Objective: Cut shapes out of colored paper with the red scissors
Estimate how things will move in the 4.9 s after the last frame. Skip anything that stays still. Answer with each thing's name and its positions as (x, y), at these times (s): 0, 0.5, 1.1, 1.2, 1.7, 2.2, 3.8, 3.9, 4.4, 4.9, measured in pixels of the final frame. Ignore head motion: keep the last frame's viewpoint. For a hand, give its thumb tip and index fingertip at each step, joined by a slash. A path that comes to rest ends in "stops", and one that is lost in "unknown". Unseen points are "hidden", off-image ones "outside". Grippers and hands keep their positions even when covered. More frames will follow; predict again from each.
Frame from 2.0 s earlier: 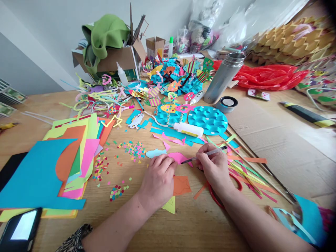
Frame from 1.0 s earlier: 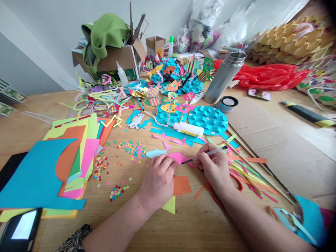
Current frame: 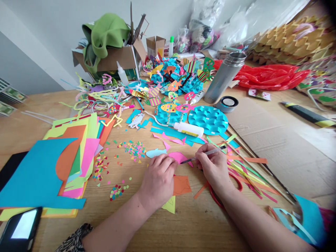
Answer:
grey pen: (203, 155) (208, 151) (205, 150) (208, 150) (205, 165) (191, 151) (196, 188) (188, 169) (170, 158) (180, 176)
pink paper fish: (179, 157) (179, 157) (179, 157) (179, 157) (179, 157) (179, 157) (179, 157) (179, 157) (167, 148) (168, 150)
light blue paper fish: (156, 153) (156, 153) (156, 153) (156, 153) (156, 153) (156, 153) (156, 153) (156, 153) (157, 143) (152, 144)
left hand: (170, 171)/(181, 164) (169, 172)/(181, 164) (168, 172)/(180, 164) (168, 172)/(180, 164) (165, 171)/(176, 154) (129, 147)/(125, 132) (142, 159)/(156, 157) (145, 163)/(158, 161) (146, 159)/(157, 148) (153, 158)/(161, 153)
right hand: (196, 154)/(198, 157) (199, 149)/(201, 152) (196, 146)/(198, 152) (198, 145)/(200, 151) (194, 155)/(189, 148) (180, 154)/(179, 146) (205, 179)/(191, 173) (199, 177)/(184, 170) (179, 166)/(168, 155) (188, 187)/(173, 179)

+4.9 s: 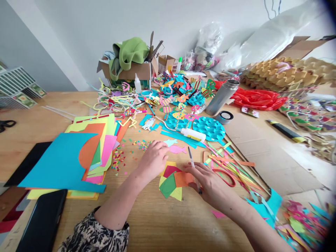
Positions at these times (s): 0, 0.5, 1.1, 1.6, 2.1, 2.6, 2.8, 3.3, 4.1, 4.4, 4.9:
grey pen: (193, 165) (193, 165) (191, 157) (189, 150) stops
small orange paper piece: (184, 179) (184, 180) (176, 169) (169, 156) (169, 151) (155, 127) (149, 129) (154, 129) (150, 129) stops
red-handled scissors: (220, 175) (220, 175) (220, 175) (220, 175) (211, 158) (191, 119) (167, 122) (167, 126) (160, 145) stops
left hand: (166, 155)/(172, 151) (164, 152)/(169, 154) (177, 169)/(179, 171) (170, 158)/(169, 155) (172, 153)/(168, 150) (156, 127)/(153, 127) (149, 129)/(145, 130) (159, 131)/(158, 131) (155, 130)/(151, 132) stops
right hand: (193, 179)/(182, 172) (194, 178)/(183, 174) (190, 166)/(180, 163) (213, 168)/(211, 168) unknown

